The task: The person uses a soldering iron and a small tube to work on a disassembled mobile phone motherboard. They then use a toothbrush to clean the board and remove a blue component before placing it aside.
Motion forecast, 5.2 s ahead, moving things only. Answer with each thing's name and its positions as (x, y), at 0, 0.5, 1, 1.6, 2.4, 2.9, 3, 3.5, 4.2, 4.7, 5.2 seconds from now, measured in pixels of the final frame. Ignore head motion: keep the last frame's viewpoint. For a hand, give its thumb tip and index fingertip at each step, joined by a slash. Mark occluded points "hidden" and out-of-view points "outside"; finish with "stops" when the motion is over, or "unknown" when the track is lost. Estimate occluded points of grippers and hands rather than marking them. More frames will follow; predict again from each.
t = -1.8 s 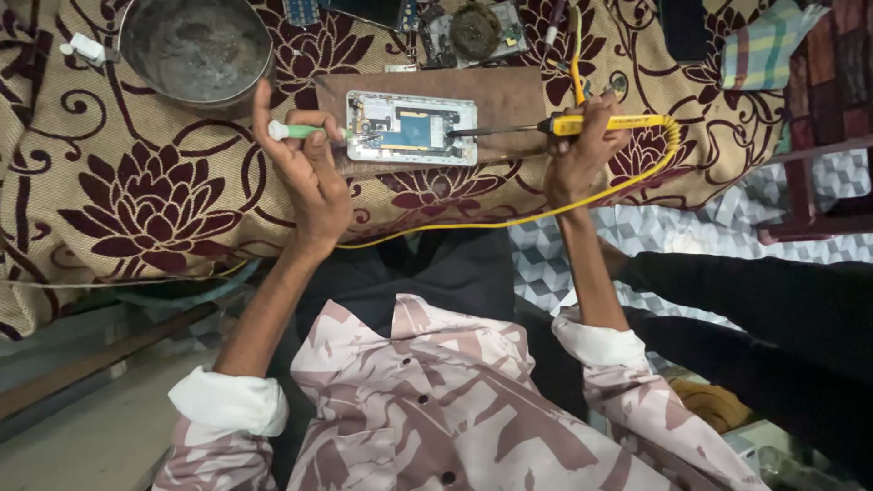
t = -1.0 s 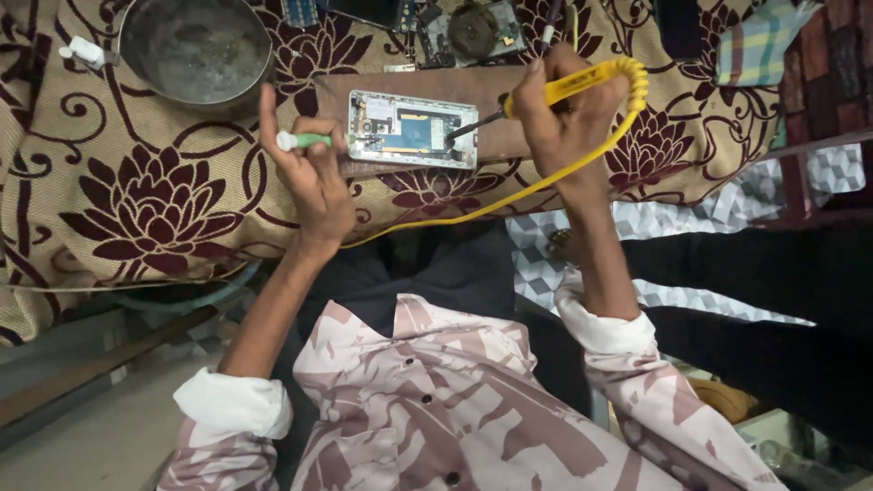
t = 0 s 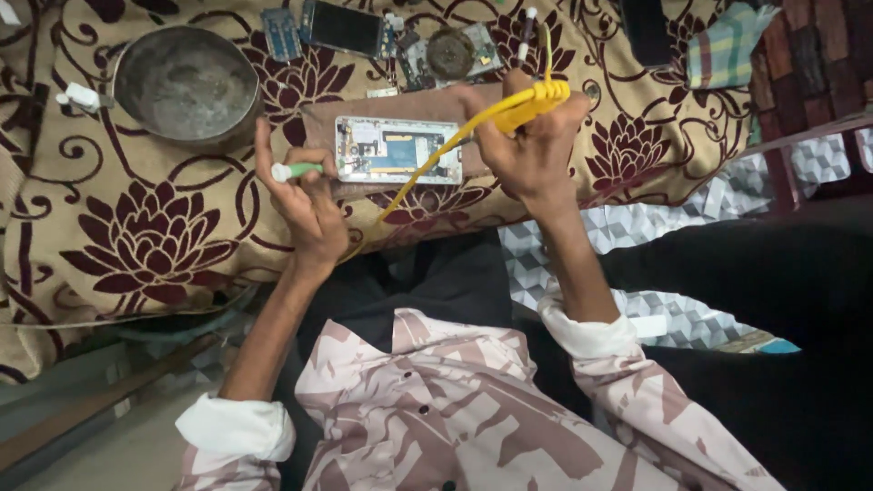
yellow soldering iron: (509, 116) (500, 86) (489, 97) (501, 86) (514, 101) (541, 125) (553, 129) (575, 84) (539, 82) stops
left hand: (314, 175)/(265, 123) (310, 161)/(262, 121) stops
right hand: (475, 99)/(482, 91) (453, 86)/(464, 84) (472, 95)/(468, 120) (485, 85)/(481, 78) (486, 90)/(491, 89) (562, 98)/(548, 114) (587, 98)/(560, 118) (617, 71)/(576, 86) (554, 71)/(544, 79) (554, 71)/(542, 83) (563, 70)/(546, 80)

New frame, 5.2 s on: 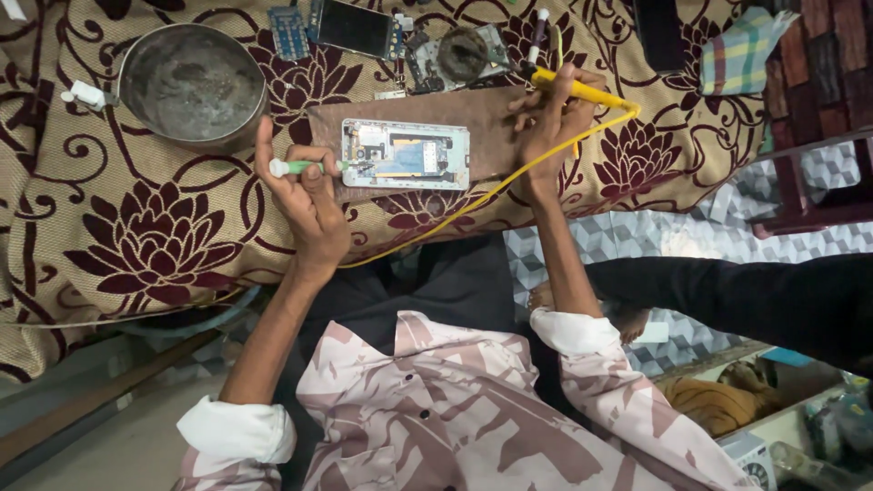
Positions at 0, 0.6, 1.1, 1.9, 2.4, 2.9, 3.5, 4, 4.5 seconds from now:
yellow soldering iron: (552, 80) (552, 80) (565, 89) (551, 146) (548, 143) (551, 142) (536, 129) (536, 118) (530, 118)
green screwdriver with white cap: (299, 166) (300, 164) (299, 165) (309, 161) (308, 165) (306, 166) (291, 171) (430, 180) (388, 174)
opened white phone with blue motherboard: (405, 154) (405, 154) (405, 154) (405, 154) (405, 154) (405, 154) (405, 154) (416, 131) (419, 146)
left hand: (309, 165)/(268, 127) (312, 163)/(271, 123) (309, 162)/(266, 119) (319, 162)/(285, 125) (319, 165)/(282, 125) (318, 167)/(276, 127) (319, 173)/(286, 136) (416, 171)/(423, 150) (418, 170)/(336, 112)
right hand: (571, 72)/(554, 82) (571, 69)/(556, 83) (595, 86)/(567, 82) (592, 139)/(557, 140) (585, 131)/(554, 138) (584, 124)/(557, 137) (537, 116)/(534, 127) (519, 108)/(531, 116) (512, 108)/(519, 112)

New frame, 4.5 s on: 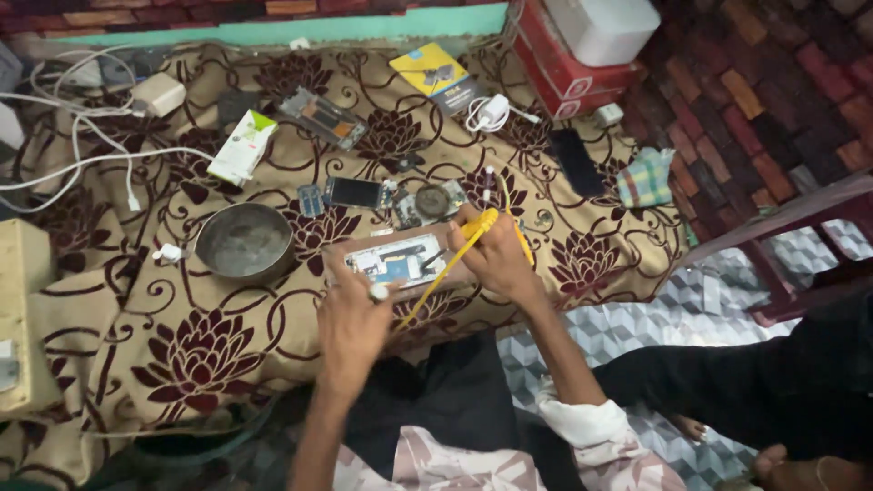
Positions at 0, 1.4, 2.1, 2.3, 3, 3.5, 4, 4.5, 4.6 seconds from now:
green screwdriver with white cap: (372, 286) (345, 263) (343, 268) (344, 269) (342, 268) (346, 268) (364, 276) (364, 273) (358, 277)
left hand: (395, 282)/(335, 247) (350, 258)/(358, 243) (343, 266)/(352, 251) (343, 267)/(351, 243) (346, 264)/(354, 255) (350, 263)/(358, 262) (372, 291)/(395, 272) (345, 302)/(372, 277) (344, 302)/(372, 274)
right hand: (451, 229)/(460, 232) (450, 212)/(461, 234) (458, 210)/(464, 233) (452, 211)/(460, 230) (438, 207)/(443, 227) (444, 206)/(443, 216) (446, 231)/(432, 215) (440, 233)/(434, 223) (434, 233)/(436, 231)

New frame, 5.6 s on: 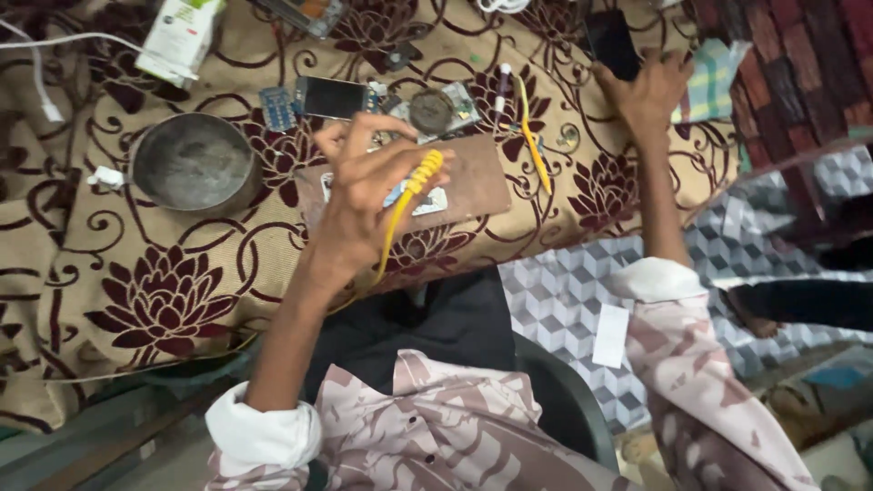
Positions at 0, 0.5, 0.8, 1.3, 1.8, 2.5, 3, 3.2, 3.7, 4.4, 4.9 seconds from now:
yellow soldering iron: (416, 184) (405, 159) (402, 160) (424, 169) (478, 159) (488, 155) (491, 154) (492, 157) (512, 158) (513, 112) (517, 129)
green screwdriver with white cap: (334, 211) (334, 211) (334, 211) (334, 211) (334, 211) (297, 202) (292, 189) (302, 196) stops
left hand: (452, 177)/(452, 154) (434, 168)/(434, 150) (435, 168)/(429, 145) (443, 176)/(442, 148) (319, 206)/(264, 188) (294, 207)/(282, 199) (288, 191)/(285, 179) (299, 198)/(293, 189) (296, 206)/(293, 192) (286, 216)/(289, 196) (292, 212)/(295, 193)
right hand: (600, 66)/(656, 43) (590, 65)/(649, 41) (580, 61)/(670, 26) (411, 191)/(424, 151) (456, 177)/(459, 153) (465, 155)/(470, 151) (470, 158)/(476, 150) (469, 156)/(475, 154) (512, 146)/(511, 142) (508, 110)/(512, 104) (516, 119)/(513, 125)

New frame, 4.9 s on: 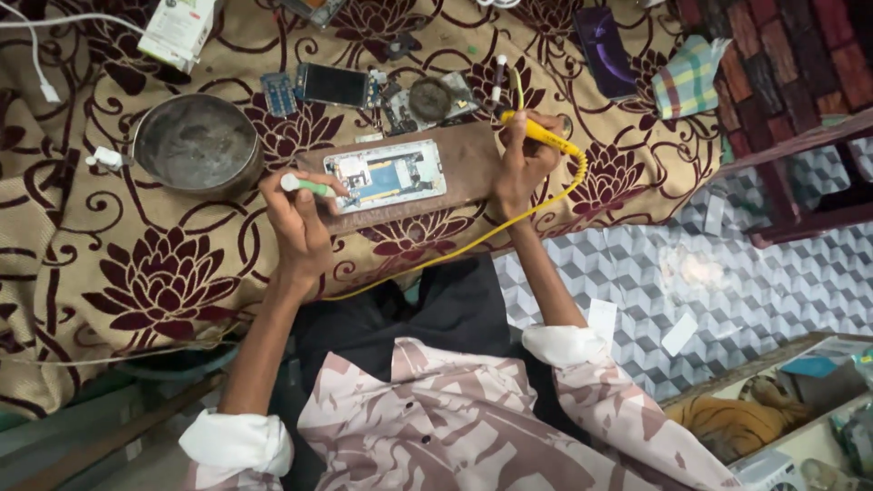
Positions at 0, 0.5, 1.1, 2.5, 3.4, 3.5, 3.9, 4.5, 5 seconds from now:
yellow soldering iron: (520, 125) (502, 126) (499, 128) (508, 124) (506, 129) (504, 130) (525, 132) (519, 173) (509, 175)
green screwdriver with white cap: (311, 185) (314, 188) (310, 185) (309, 185) (312, 187) (313, 187) (313, 187) (302, 181) (284, 179)
left hand: (306, 195)/(307, 179) (307, 191)/(310, 179) (304, 189)/(309, 177) (303, 192)/(307, 177) (308, 192)/(312, 180) (309, 192)/(312, 180) (309, 193)/(309, 181) (294, 186)/(302, 172) (275, 184)/(282, 172)
right hand: (519, 116)/(516, 122) (499, 117)/(498, 123) (495, 120)/(495, 124) (509, 116)/(507, 123) (505, 122)/(503, 128) (503, 124)/(500, 129) (534, 128)/(520, 126) (548, 161)/(524, 173) (538, 162)/(518, 170)

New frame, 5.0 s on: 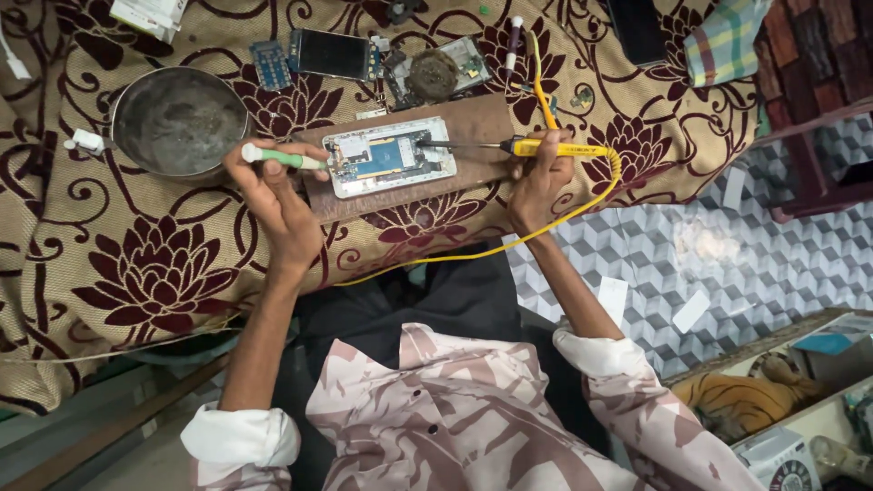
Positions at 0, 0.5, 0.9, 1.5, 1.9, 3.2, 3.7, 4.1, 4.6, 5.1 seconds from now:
yellow soldering iron: (527, 147) (526, 150) (523, 146) (504, 128) (501, 131) (543, 137) (556, 132) (556, 141) (566, 139) (571, 141)
green screwdriver with white cap: (280, 157) (288, 162) (286, 163) (278, 165) (285, 166) (317, 157) hidden hidden hidden (363, 162)
left hand: (270, 163)/(278, 148) (278, 166)/(287, 153) (276, 165)/(284, 152) (269, 173)/(277, 154) (280, 175)/(284, 157) (332, 164)/(327, 155) (395, 165)/(390, 134) (382, 192)/(384, 161) (382, 161)/(418, 146) (376, 159)/(407, 153)
right hand: (559, 134)/(536, 142) (554, 135)/(536, 149) (549, 127)/(533, 144) (522, 101)/(517, 127) (513, 104)/(516, 127) (560, 124)/(554, 136) (576, 125)/(565, 131) (581, 129)/(566, 135) (594, 130)/(577, 131) (597, 135)/(583, 135)

